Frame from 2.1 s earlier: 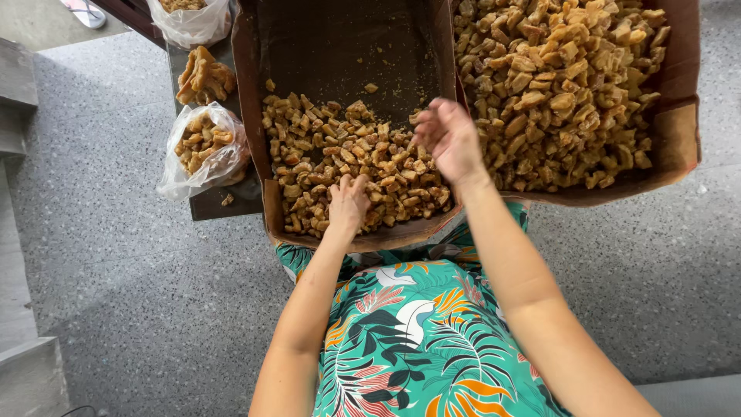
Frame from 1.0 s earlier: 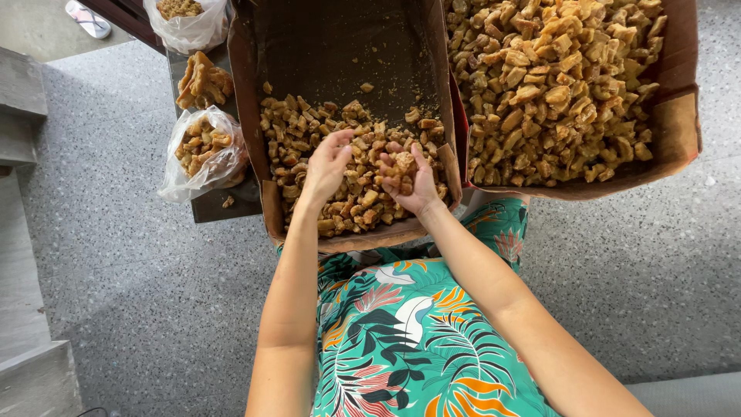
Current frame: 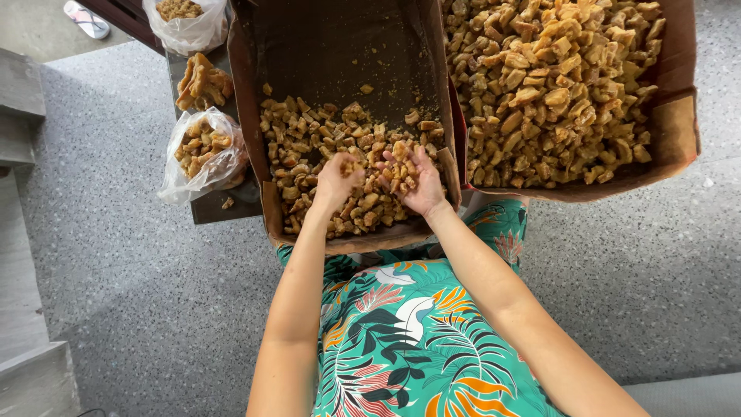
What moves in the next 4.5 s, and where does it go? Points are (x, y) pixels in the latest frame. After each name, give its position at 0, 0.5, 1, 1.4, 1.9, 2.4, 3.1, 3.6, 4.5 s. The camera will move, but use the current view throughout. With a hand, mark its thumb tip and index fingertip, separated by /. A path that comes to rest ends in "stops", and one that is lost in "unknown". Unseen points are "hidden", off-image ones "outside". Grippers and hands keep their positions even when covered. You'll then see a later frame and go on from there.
handful of fried pork cracklings: (402, 170) (397, 175) (397, 176) (402, 176) (423, 158) hidden hidden hidden hidden
left hand: (364, 172)/(354, 161) (384, 161)/(387, 149) (378, 161)/(381, 154) (362, 163)/(361, 153) (382, 203)/(373, 171) (384, 205)/(372, 177) (384, 216)/(367, 182) (387, 216)/(377, 185) (384, 210)/(372, 182)
right hand: (423, 147)/(400, 144) (421, 148)/(391, 148) (425, 146)/(389, 147) (427, 145)/(396, 145) (447, 129)/(420, 128) outside (501, 36)/outside outside (494, 93)/(520, 66)

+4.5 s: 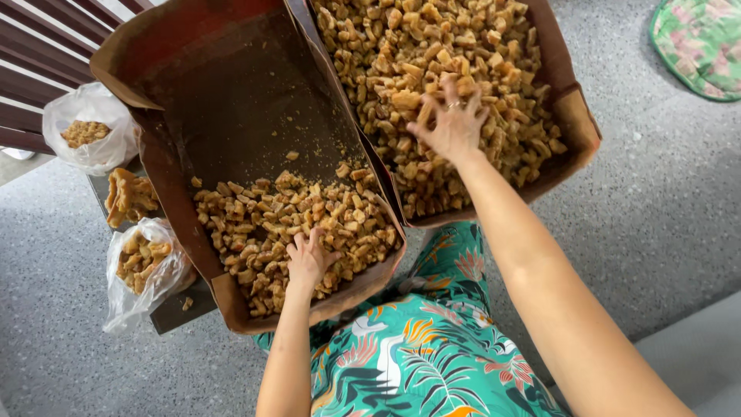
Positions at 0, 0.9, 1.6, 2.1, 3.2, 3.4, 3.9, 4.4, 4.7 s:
handful of fried pork cracklings: hidden hidden (352, 207) (371, 199) (361, 202) (357, 202) (369, 206) stops
pale yellow crackling piece: hidden hidden hidden hidden hidden (322, 226) (213, 245) hidden hidden
clear plastic bag of crackling chunks: (146, 269) (146, 269) (146, 269) (146, 269) (146, 269) (146, 269) (146, 269) (146, 269) (135, 250)
left hand: (339, 256)/(320, 231) (311, 251)/(308, 231) (316, 191)/(300, 172) (331, 237)/(316, 215) (327, 229)/(325, 220) (321, 234)/(308, 218) (223, 246)/(218, 241) (160, 233)/(158, 228) (185, 225)/(184, 222)
right hand: (406, 127)/(425, 95) (489, 140)/(507, 120) (361, 183)/(339, 190) (372, 182)/(364, 179) (373, 177)/(355, 177) (370, 177)/(352, 177) (376, 179)/(361, 182) (369, 183)/(356, 184) (369, 182)/(355, 183)

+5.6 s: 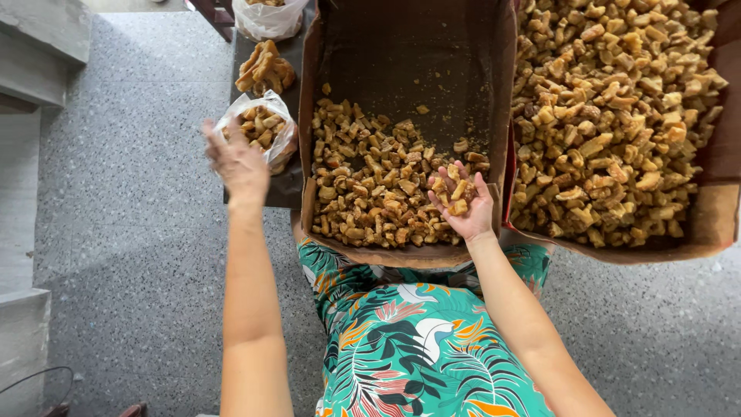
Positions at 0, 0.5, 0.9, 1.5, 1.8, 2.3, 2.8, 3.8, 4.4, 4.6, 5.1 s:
handful of fried pork cracklings: (456, 192) (462, 192) (455, 195) (449, 194) (453, 195) (459, 199) (451, 195) (489, 188) hidden hidden hidden
small pile of fried pork cracklings: (383, 181) (383, 181) (383, 181) (383, 181) (383, 181) (383, 181) (383, 181) (383, 181) (383, 181) (383, 181) (403, 203)
left hand: (252, 153)/(233, 117) (411, 213)/(405, 185) (397, 212)/(403, 197) (414, 195)/(437, 172) (349, 167)/(356, 149) (363, 200)/(353, 182) (418, 203)/(430, 182) (405, 234)/(406, 204) (396, 216)/(393, 199) (349, 148)/(344, 132) (373, 137)/(350, 118)
right hand: (479, 173)/(459, 164) (484, 174)/(461, 161) (485, 173)/(457, 163) (474, 173)/(449, 167) (481, 174)/(456, 170) (485, 177)/(463, 170) (479, 174)/(452, 165) (510, 166)/(489, 167) (523, 120)/(517, 118) (455, 162)/(454, 154) (407, 139)/(415, 118)

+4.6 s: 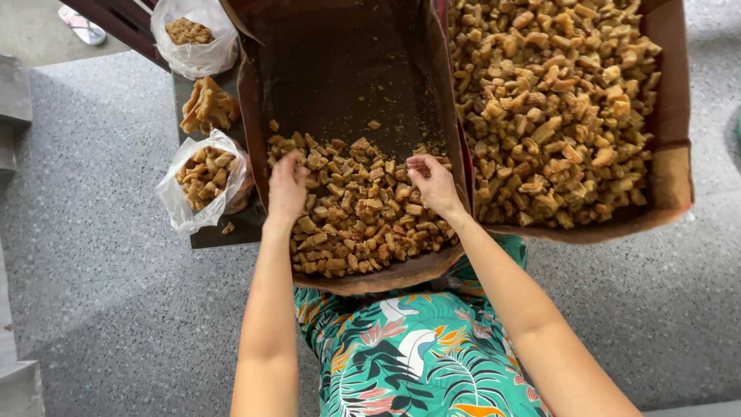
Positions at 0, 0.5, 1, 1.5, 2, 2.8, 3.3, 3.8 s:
small pile of fried pork cracklings: (361, 206) (364, 207) (363, 220) (376, 219) (373, 220) (366, 206) (365, 206) (361, 208)
left hand: (304, 172)/(297, 156) (329, 155)/(304, 139) (369, 243)/(367, 221) (358, 146)/(341, 131) (362, 234)/(360, 218) (347, 216)/(344, 201) (324, 195)/(317, 184) (308, 203)/(305, 188)
right hand: (409, 169)/(408, 161) (362, 152)/(367, 128) (382, 221)/(381, 211) (407, 171)/(416, 148) (392, 259)/(390, 220) (387, 213)/(395, 189) (399, 199)/(403, 180) (401, 198)/(404, 179)

